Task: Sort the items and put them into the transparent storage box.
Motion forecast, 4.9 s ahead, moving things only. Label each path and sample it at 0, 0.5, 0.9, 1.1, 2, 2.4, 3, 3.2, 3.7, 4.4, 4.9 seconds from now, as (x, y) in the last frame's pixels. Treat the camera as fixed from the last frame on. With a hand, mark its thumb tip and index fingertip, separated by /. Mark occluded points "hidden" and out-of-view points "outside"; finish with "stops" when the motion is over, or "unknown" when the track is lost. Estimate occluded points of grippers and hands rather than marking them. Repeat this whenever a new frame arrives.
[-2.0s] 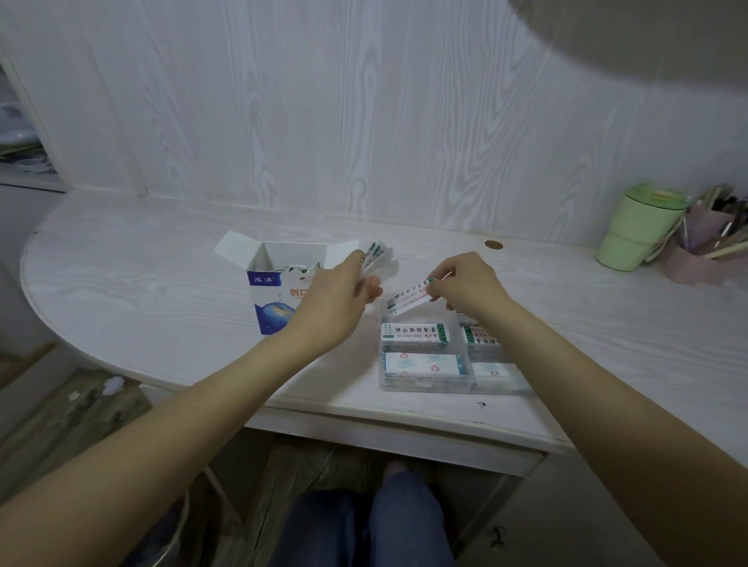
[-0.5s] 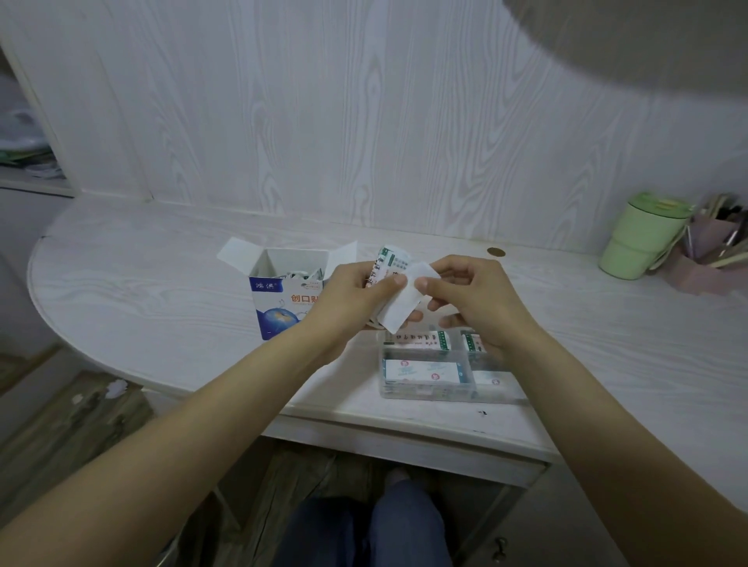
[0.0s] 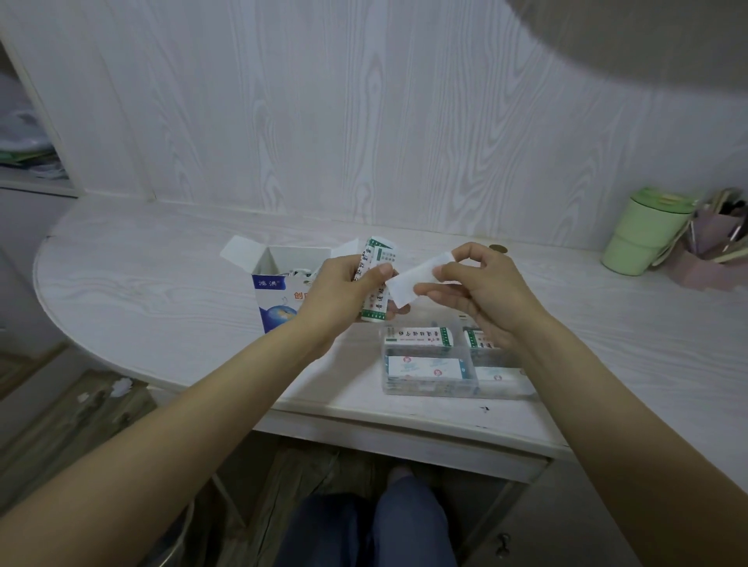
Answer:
green and white wrapped bandage: (421, 278) (424, 282) (404, 312) (402, 320) (410, 322) (410, 322) hidden hidden hidden hidden hidden
green and white wrapped bandage: hidden hidden hidden hidden hidden hidden hidden (398, 291) (403, 297) (417, 288) (423, 278)
bunch of wrapped bandages: (374, 279) (382, 267) (382, 276) (383, 282) (388, 278) (388, 276) (384, 277) (390, 269) (392, 265) stops
left hand: (388, 264)/(397, 276) (384, 274)/(380, 289) (380, 278)/(374, 301) (379, 284)/(373, 307) (385, 279)/(376, 300) (387, 277)/(381, 297) (390, 281)/(396, 289) (409, 279)/(413, 288) (409, 269)/(413, 267) (404, 266)/(414, 265) (407, 269)/(407, 263)
right hand: (434, 271)/(444, 266) (434, 283)/(431, 272) (415, 304)/(406, 299) (413, 309)/(404, 310) (420, 291)/(424, 311) (406, 279)/(410, 314) (408, 281)/(399, 285) (409, 281)/(409, 281) (423, 271)/(423, 271) (435, 264)/(436, 253) (444, 264)/(436, 243)

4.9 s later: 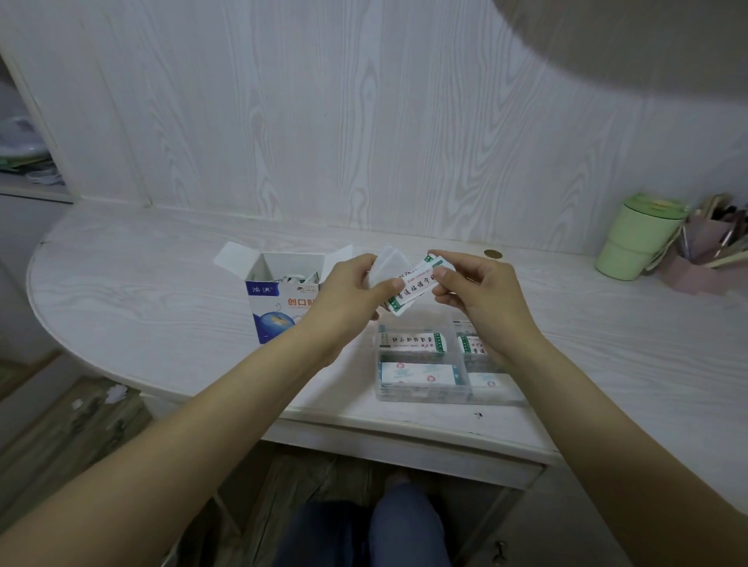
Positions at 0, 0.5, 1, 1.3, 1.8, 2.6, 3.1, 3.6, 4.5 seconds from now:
green and white wrapped bandage: (416, 284) (416, 286) (410, 318) (406, 321) (401, 322) hidden hidden hidden hidden
bunch of wrapped bandages: (387, 267) (387, 262) (376, 282) (379, 283) (378, 281) (381, 285) (405, 289) (416, 301) (414, 316)
left hand: (401, 276)/(401, 269) (377, 266)/(381, 279) (362, 287)/(371, 297) (364, 287)/(377, 295) (362, 285)/(376, 292) (374, 289)/(390, 292) (402, 292)/(406, 303) (399, 292)/(407, 287) (391, 304)/(389, 297)
right hand: (437, 270)/(429, 249) (438, 277)/(430, 265) (429, 308)/(420, 302) (427, 314)/(430, 307) (424, 314)/(413, 314) (411, 310)/(388, 306) (411, 273)/(407, 289) (437, 299)/(434, 293) (440, 300)/(436, 297)

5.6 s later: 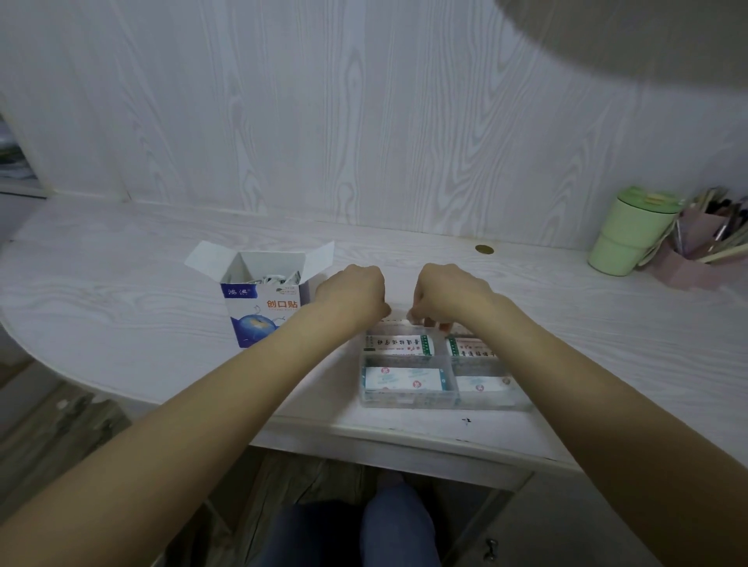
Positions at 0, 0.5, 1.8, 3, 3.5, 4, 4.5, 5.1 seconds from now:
bunch of wrapped bandages: hidden hidden (282, 257) (382, 182) (356, 210) (352, 225) (350, 212) (340, 213)
green and white wrapped bandage: hidden hidden hidden (407, 185) (415, 276) (387, 316) (373, 311) (398, 276)
left hand: (382, 302)/(374, 300) (296, 267)/(294, 236) (261, 301)/(258, 253) (384, 194)/(395, 177) (354, 211)/(356, 209) (347, 228)/(354, 216) (345, 217)/(352, 201) (343, 223)/(345, 207)
right hand: (410, 316)/(419, 310) (356, 250)/(349, 247) (301, 251)/(301, 248) (412, 198)/(406, 186) (426, 284)/(422, 271) (407, 306)/(402, 313) (393, 307)/(384, 314) (382, 237)/(369, 231)

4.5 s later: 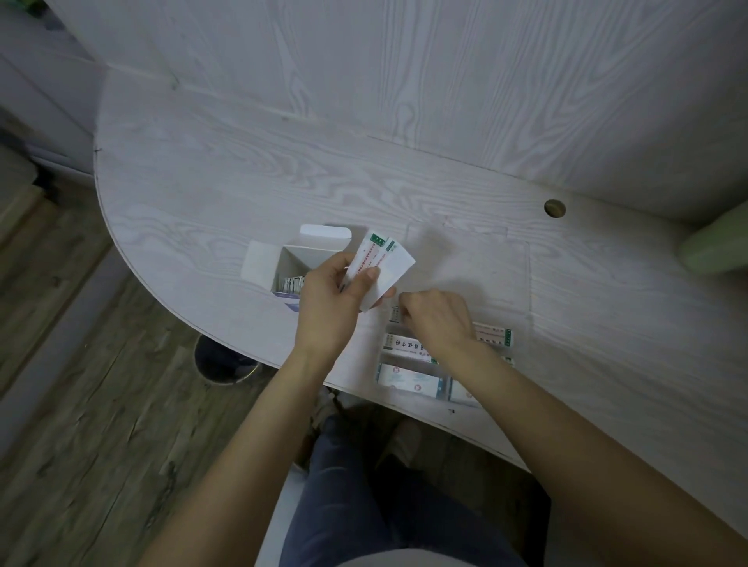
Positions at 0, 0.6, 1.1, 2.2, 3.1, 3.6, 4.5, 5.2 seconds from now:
bunch of wrapped bandages: (378, 267) (369, 262) (373, 263) (379, 271) (391, 258) (372, 266) (387, 271) (435, 315)
green and white wrapped bandage: (397, 316) (417, 319) (417, 319) hidden hidden hidden hidden hidden
green and white wrapped bandage: hidden (390, 275) (441, 288) (407, 316) (420, 319) hidden hidden hidden
green and white wrapped bandage: hidden hidden hidden hidden (420, 280) (421, 310) (408, 317) hidden
left hand: (373, 266)/(380, 260) (372, 270)/(374, 259) (374, 270)/(377, 263) (381, 277)/(383, 271) (393, 262)/(404, 268) (370, 267)/(379, 274) (372, 271)/(392, 271) (417, 308)/(434, 294)
right hand: (418, 309)/(410, 310) (411, 275)/(400, 264) (438, 275)/(430, 278) (424, 311)/(416, 312) (431, 268)/(430, 251) (434, 298)/(433, 296) (430, 306)/(424, 304) (447, 315)/(445, 308)

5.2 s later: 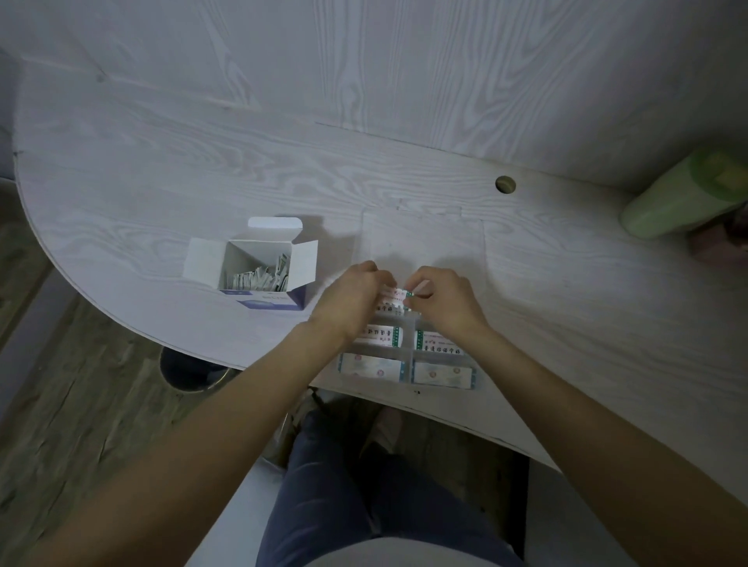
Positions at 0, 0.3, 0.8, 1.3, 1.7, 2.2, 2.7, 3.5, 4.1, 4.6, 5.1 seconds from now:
bunch of wrapped bandages: hidden hidden hidden hidden hidden hidden hidden (283, 227) (362, 252) (361, 261) (349, 256)
left hand: (375, 294)/(391, 278) (359, 293)/(372, 281) (352, 293)/(362, 280) (371, 292)/(381, 275) (310, 293)/(299, 231) (255, 301)/(246, 236) (253, 298)/(247, 242) (305, 258)/(273, 189) (361, 249)/(380, 263) (360, 260)/(369, 257) (360, 265)/(356, 249)
right hand: (405, 298)/(402, 291) (402, 297)/(395, 293) (409, 301)/(408, 298) (404, 287)/(405, 289) (342, 255)/(323, 233) (271, 265)/(257, 258) (269, 245)/(268, 243) (301, 221)/(295, 218) (378, 252)/(376, 232) (382, 271)/(383, 247) (384, 263)/(387, 240)

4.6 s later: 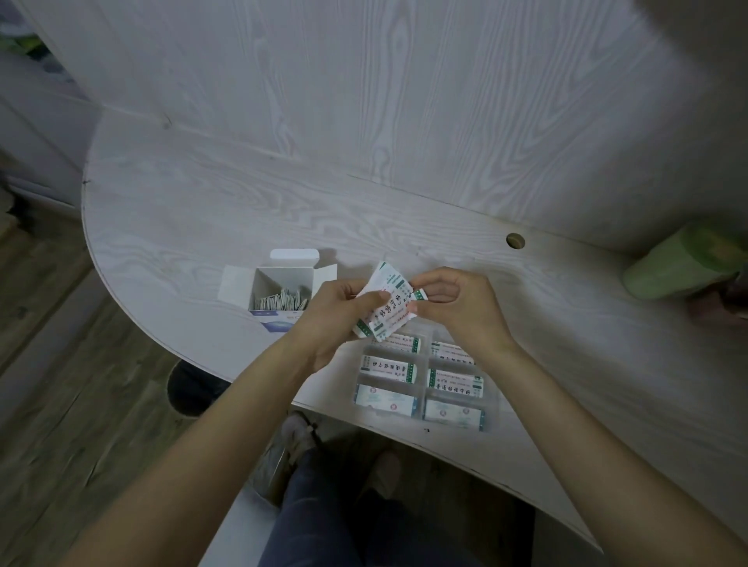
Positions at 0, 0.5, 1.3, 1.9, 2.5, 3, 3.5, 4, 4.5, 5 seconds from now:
bunch of wrapped bandages: (387, 298) (377, 293) (389, 299) (377, 305) (369, 298) (361, 302) (360, 295) (384, 311) (379, 313) (385, 308)
green and white wrapped bandages: hidden (403, 310) (400, 325) (417, 312) (402, 323) (398, 330) (390, 338) stops
left hand: (387, 297)/(394, 295) (386, 301)/(383, 287) (395, 302)/(394, 298) (390, 303)/(400, 300) (377, 303)/(383, 297) (362, 308)/(368, 298) (361, 304)/(366, 293) (374, 318)/(377, 318) (373, 320)/(373, 321) (379, 312)/(376, 311)
right hand: (406, 308)/(408, 287) (408, 301)/(412, 281) (412, 303)/(423, 297) (432, 296)/(435, 297) (414, 313)/(420, 317) (406, 324)/(414, 327) (401, 332)/(397, 329) (422, 344)/(399, 329) (426, 344)/(413, 338) (410, 329)/(409, 341)

